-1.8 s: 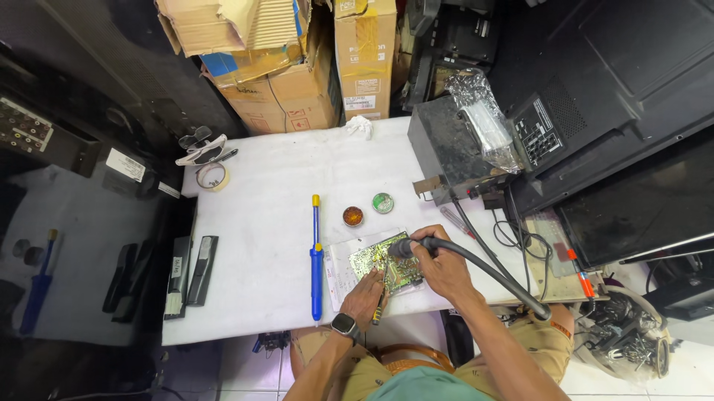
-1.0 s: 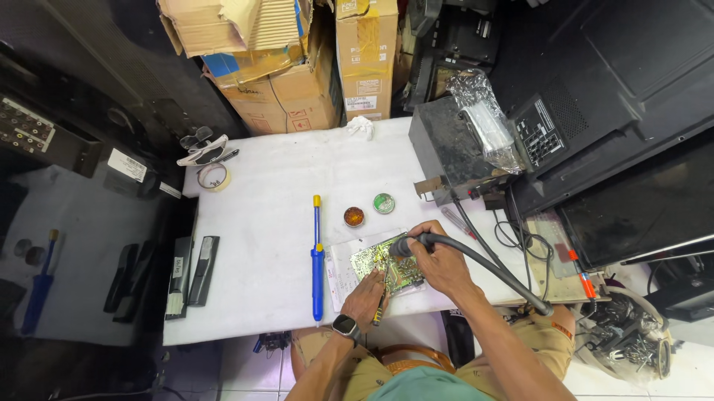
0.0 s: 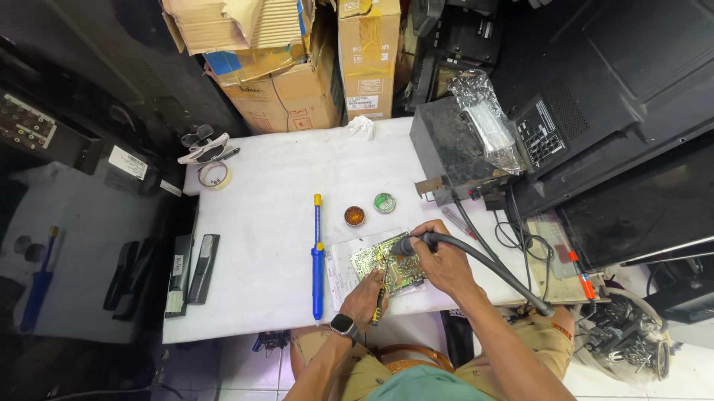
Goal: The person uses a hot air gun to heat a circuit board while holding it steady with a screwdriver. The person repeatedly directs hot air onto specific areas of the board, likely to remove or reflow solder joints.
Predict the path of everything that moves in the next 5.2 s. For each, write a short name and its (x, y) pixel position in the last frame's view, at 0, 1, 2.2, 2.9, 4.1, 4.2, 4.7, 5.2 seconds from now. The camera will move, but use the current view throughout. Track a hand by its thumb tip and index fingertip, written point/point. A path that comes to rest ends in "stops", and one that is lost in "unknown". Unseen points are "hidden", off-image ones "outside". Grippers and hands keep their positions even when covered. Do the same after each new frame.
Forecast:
yellow and black screwdriver: (380, 301) (381, 299) (380, 302) (380, 299) (364, 299) (355, 295) (371, 296) (371, 295)
left hand: (387, 293)/(383, 284) (387, 293)/(384, 281) (389, 291)/(382, 281) (390, 293)/(382, 279) (376, 293)/(373, 283) (369, 287)/(367, 277) (383, 285)/(376, 278) (384, 287)/(377, 279)

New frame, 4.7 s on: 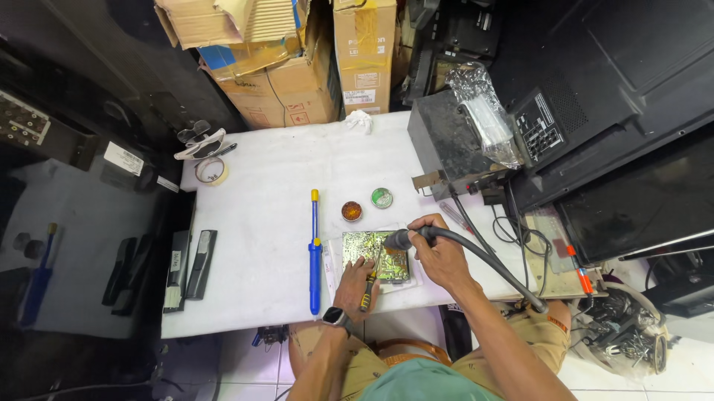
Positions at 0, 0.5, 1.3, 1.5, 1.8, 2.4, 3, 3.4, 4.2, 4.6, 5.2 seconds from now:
black hot air gun with hose: (413, 237) (417, 237) (426, 247) stops
yellow and black screwdriver: (368, 291) (368, 291) (373, 302) (372, 300) (372, 301) (373, 304) (371, 309) (370, 310) (374, 307) (382, 308) (376, 307)
left hand: (380, 281)/(373, 273) (381, 283)/(374, 274) (382, 297)/(380, 286) (380, 296)/(379, 285) (382, 295)/(379, 283) (380, 297)/(383, 283) (379, 299)/(382, 284) (381, 298)/(382, 285) (379, 296)/(382, 285) (377, 301)/(383, 286) (385, 298)/(384, 284)
right hand: (411, 234)/(409, 230) (415, 234)/(415, 229) (429, 242)/(429, 239) (428, 245)/(428, 241) (427, 246)/(427, 242) (427, 245)/(427, 243) (423, 245)/(423, 243) (422, 246)/(421, 241) (424, 248)/(423, 243) (426, 250)/(427, 247) (429, 246)/(429, 244)

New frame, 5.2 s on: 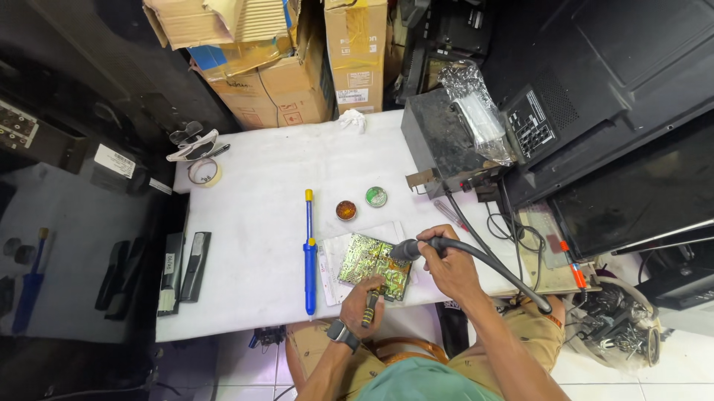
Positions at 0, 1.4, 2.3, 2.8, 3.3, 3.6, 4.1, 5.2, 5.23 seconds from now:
black hot air gun with hose: (418, 247) (420, 248) (435, 248) (433, 250) (434, 252) (436, 251) (433, 251) (435, 245) (435, 245)
yellow and black screwdriver: (370, 305) (358, 289) (361, 292) (361, 291) (360, 293) (359, 291) (365, 287) (362, 277) (361, 277)
left hand: (380, 296)/(379, 282) (369, 283)/(369, 277) (372, 285)/(372, 278) (372, 283)/(371, 275) (372, 287)/(372, 279) (370, 284)/(369, 277) (373, 281)/(374, 273) (372, 272)/(375, 265) (371, 272)/(373, 265)
right hand: (422, 243)/(423, 241) (423, 244)/(423, 241) (444, 244)/(444, 239) (440, 246)/(440, 242) (438, 248)/(438, 245) (444, 247)/(444, 243) (438, 247)/(439, 242) (439, 239)/(438, 235) (439, 239)/(439, 235)

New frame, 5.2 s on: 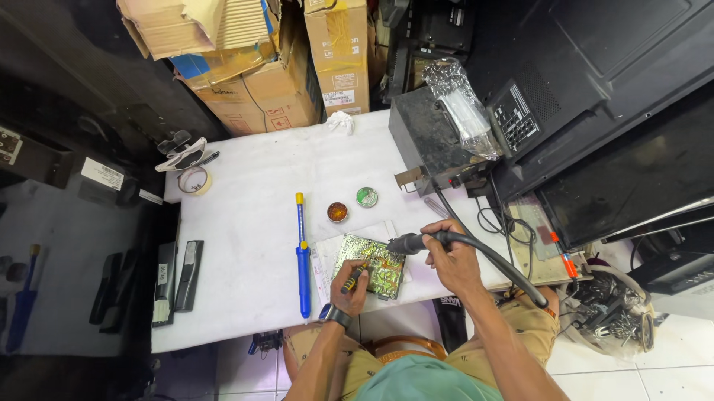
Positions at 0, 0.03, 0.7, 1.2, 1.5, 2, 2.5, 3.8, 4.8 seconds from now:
black hot air gun with hose: (422, 242) (422, 241) (423, 243) (422, 245) (425, 243) (426, 240) (427, 239) (416, 262) (431, 264)
yellow and black screwdriver: (354, 277) (353, 277) (352, 272) (354, 272) (349, 261) (346, 257) (345, 256) (339, 320) (337, 293)
left hand: (363, 272)/(365, 265) (362, 272)/(364, 265) (361, 267)/(361, 260) (364, 269)/(364, 263) (359, 255)/(358, 248) (353, 253)/(351, 244) (355, 251)/(351, 245) (346, 309)/(346, 300) (350, 290)/(335, 272)
right hand: (425, 236)/(425, 231) (425, 236)/(425, 231) (427, 238)/(428, 233) (429, 239)/(429, 236) (431, 237)/(433, 234) (435, 235)/(437, 232) (440, 235)/(442, 232) (430, 262)/(433, 258) (466, 269)/(472, 265)

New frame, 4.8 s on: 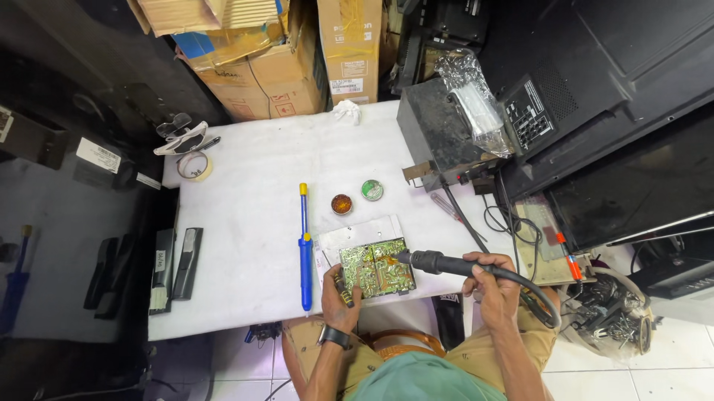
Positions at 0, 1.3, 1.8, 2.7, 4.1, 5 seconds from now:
black hot air gun with hose: (440, 263) (445, 261) (444, 256) (446, 260) (447, 264) (421, 265)
right hand: (476, 269)/(483, 265) (464, 261)/(469, 258) (468, 260)/(474, 257) (462, 263)/(467, 259) (475, 265)/(481, 263) (430, 266)/(435, 262)

